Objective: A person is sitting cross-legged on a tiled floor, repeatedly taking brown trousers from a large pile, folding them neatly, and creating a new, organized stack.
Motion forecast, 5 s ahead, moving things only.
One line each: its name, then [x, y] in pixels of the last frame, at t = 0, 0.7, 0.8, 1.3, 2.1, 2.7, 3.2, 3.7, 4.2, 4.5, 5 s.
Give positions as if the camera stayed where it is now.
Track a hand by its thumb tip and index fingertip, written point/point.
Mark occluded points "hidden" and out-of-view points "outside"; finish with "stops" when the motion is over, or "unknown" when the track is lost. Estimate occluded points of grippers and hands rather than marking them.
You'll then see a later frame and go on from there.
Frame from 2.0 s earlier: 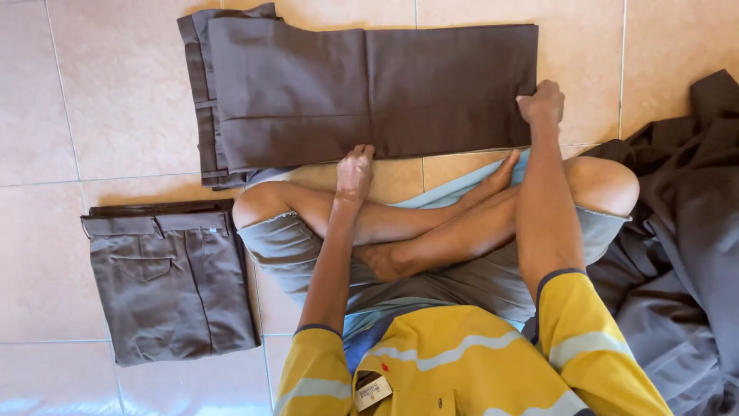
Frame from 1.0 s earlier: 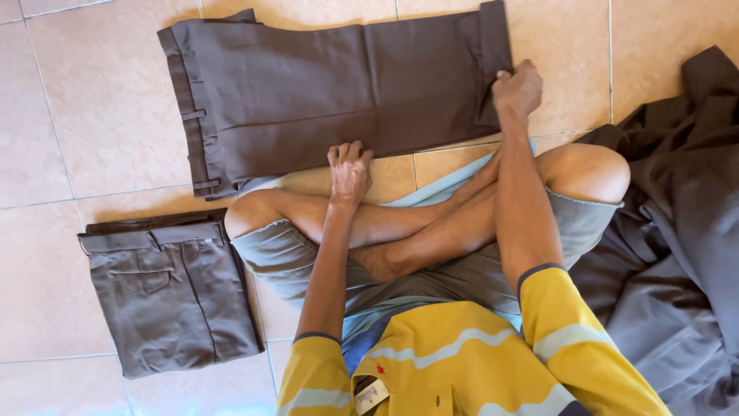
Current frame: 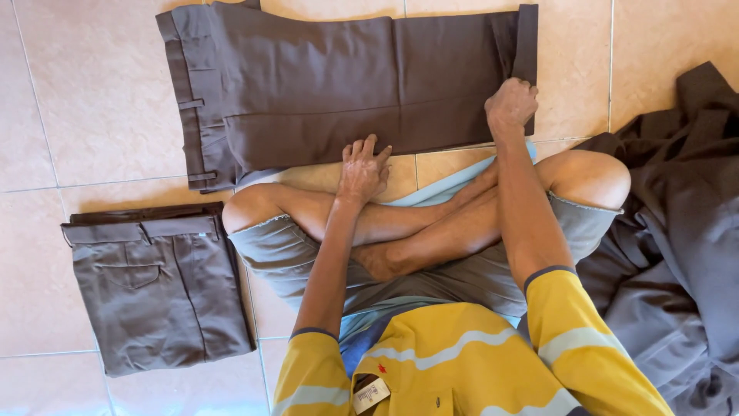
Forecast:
brown trousers: [349, 89] [326, 89] [317, 90] [294, 94] [359, 86] [342, 88] [342, 86] [337, 86] [337, 87] [397, 85] [314, 81]
left hand: [386, 169]/[390, 148] [391, 170]/[394, 146] [392, 170]/[395, 147] [390, 175]/[394, 151] [388, 163]/[387, 150] [366, 144]/[352, 125] [358, 134]/[346, 112] [361, 139]/[337, 120] [347, 135]/[343, 115] [405, 140]/[395, 124] [385, 151]/[387, 149]
right hand: [504, 99]/[513, 90] [455, 71]/[451, 72] [404, 68]/[401, 64] [412, 103]/[431, 101] [418, 120]/[430, 106] [415, 103]/[409, 96] [502, 87]/[514, 87] [493, 92]/[501, 90] [502, 88]/[507, 85] [573, 45]/[588, 63] [320, 75]/[313, 77]

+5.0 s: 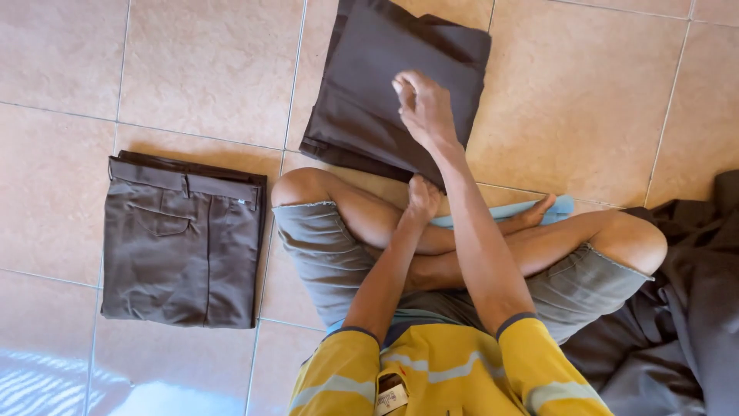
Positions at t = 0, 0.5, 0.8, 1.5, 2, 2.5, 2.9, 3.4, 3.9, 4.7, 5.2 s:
brown trousers: [390, 92] [421, 107] [421, 109] [425, 110] [422, 110] [428, 109] [427, 106] [433, 50] [440, 102] [470, 93] [483, 96]
left hand: [427, 173]/[430, 172] [464, 199]/[466, 208] [444, 176]/[428, 135] [450, 195]/[444, 145] [452, 193]/[442, 146] [376, 129]/[341, 120] [376, 105]/[368, 94] [498, 126]/[487, 100] [372, 122]/[357, 110] [423, 186]/[428, 183] [414, 161]/[411, 152]
right hand: [413, 87]/[405, 88] [488, 150]/[496, 154] [481, 154]/[490, 160] [500, 95]/[494, 84] [505, 84]/[517, 99] [486, 133]/[503, 142] [471, 115]/[501, 105] [555, 69]/[514, 97] [462, 165]/[478, 162] [508, 136]/[545, 118] [524, 154]/[549, 147]

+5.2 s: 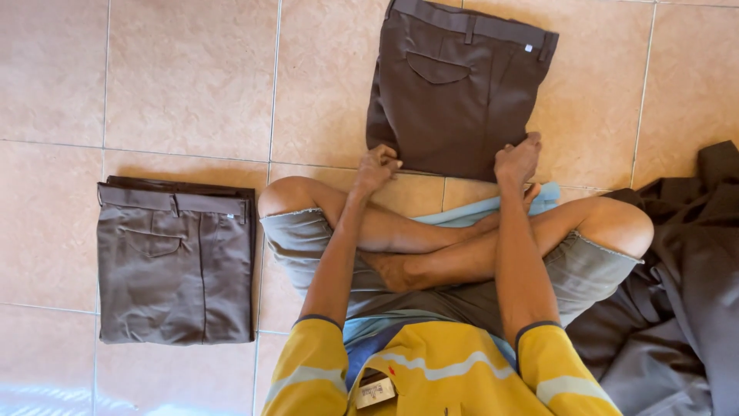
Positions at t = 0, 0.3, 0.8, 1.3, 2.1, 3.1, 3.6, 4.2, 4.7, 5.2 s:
left hand: [397, 162]/[393, 153] [398, 165]/[397, 157] [411, 158]/[398, 157] [410, 152]/[411, 144] [399, 155]/[392, 151] [392, 150]/[383, 145] [378, 134]/[379, 128] [369, 134]/[376, 133] [361, 133]/[369, 135] [390, 170]/[386, 157]
right hand: [504, 146]/[527, 137] [480, 154]/[511, 136] [479, 145]/[508, 133] [483, 144]/[510, 133] [479, 151]/[507, 135] stops

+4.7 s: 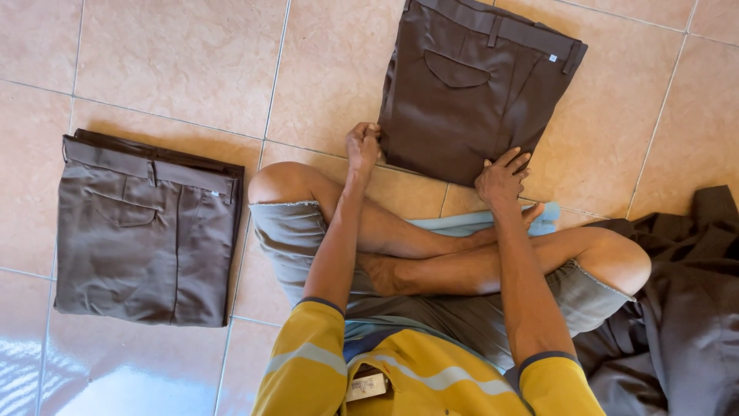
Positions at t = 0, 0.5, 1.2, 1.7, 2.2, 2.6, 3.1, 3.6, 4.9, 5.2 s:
brown trousers: [476, 92] [475, 94] [475, 96] [475, 95] [476, 94] [470, 99] [439, 103] [427, 96] [426, 119] [433, 117]
left hand: [372, 125]/[380, 128] [397, 168]/[393, 154] [391, 144]/[381, 146] [398, 145]/[387, 142] [402, 150]/[391, 143] [380, 145]/[369, 140] [359, 139]/[328, 131] [364, 139]/[339, 122] [396, 71]/[374, 33] [395, 71]/[374, 30]
right hand: [489, 159]/[521, 148] [489, 159]/[521, 148] [489, 159]/[521, 148] [489, 160]/[521, 148] [489, 161]/[520, 148] [504, 160]/[538, 155] [465, 169]/[471, 177] [504, 130]/[532, 120] [455, 149]/[492, 132] [455, 147]/[491, 131]

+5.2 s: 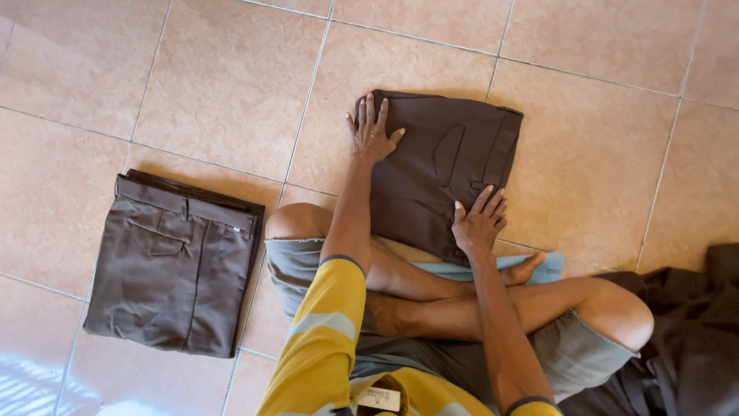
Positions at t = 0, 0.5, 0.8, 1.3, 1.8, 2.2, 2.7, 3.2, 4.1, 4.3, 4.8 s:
brown trousers: [436, 171] [427, 170] [430, 172] [434, 172] [435, 171] [432, 168] [431, 170] [265, 201] [155, 273] [157, 272] [144, 271]
left hand: [402, 131]/[385, 97] [365, 177]/[346, 168] [367, 176]/[349, 171] [372, 176]/[356, 172] [375, 175]/[358, 170] [373, 174]/[354, 168] [365, 173]/[350, 162] [184, 260]/[184, 253] [171, 333]/[161, 355] [175, 335]/[165, 352] [167, 315]/[115, 351]
right hand: [457, 199]/[492, 185] [489, 204]/[500, 202] [491, 196]/[506, 198] [486, 192]/[508, 197] [484, 193]/[507, 199] [486, 189]/[504, 197] [490, 180]/[502, 182] [336, 161]/[348, 155] [209, 256]/[190, 234] [222, 248]/[199, 231] [210, 240]/[193, 208]

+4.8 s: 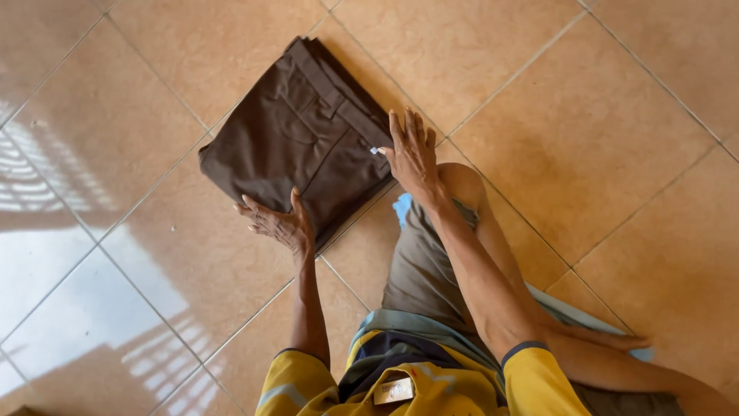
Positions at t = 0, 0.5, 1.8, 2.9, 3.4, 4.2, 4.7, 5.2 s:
brown trousers: hidden hidden outside outside outside outside [612, 207] [618, 190]
left hand: [296, 192]/[243, 198] [553, 148]/[520, 92] outside outside outside outside [567, 226]/[534, 196] [605, 209]/[569, 202]
right hand: [381, 149]/[391, 112] [653, 205]/[730, 195] outside outside outside outside [636, 283]/[706, 282] [654, 258]/[699, 251]

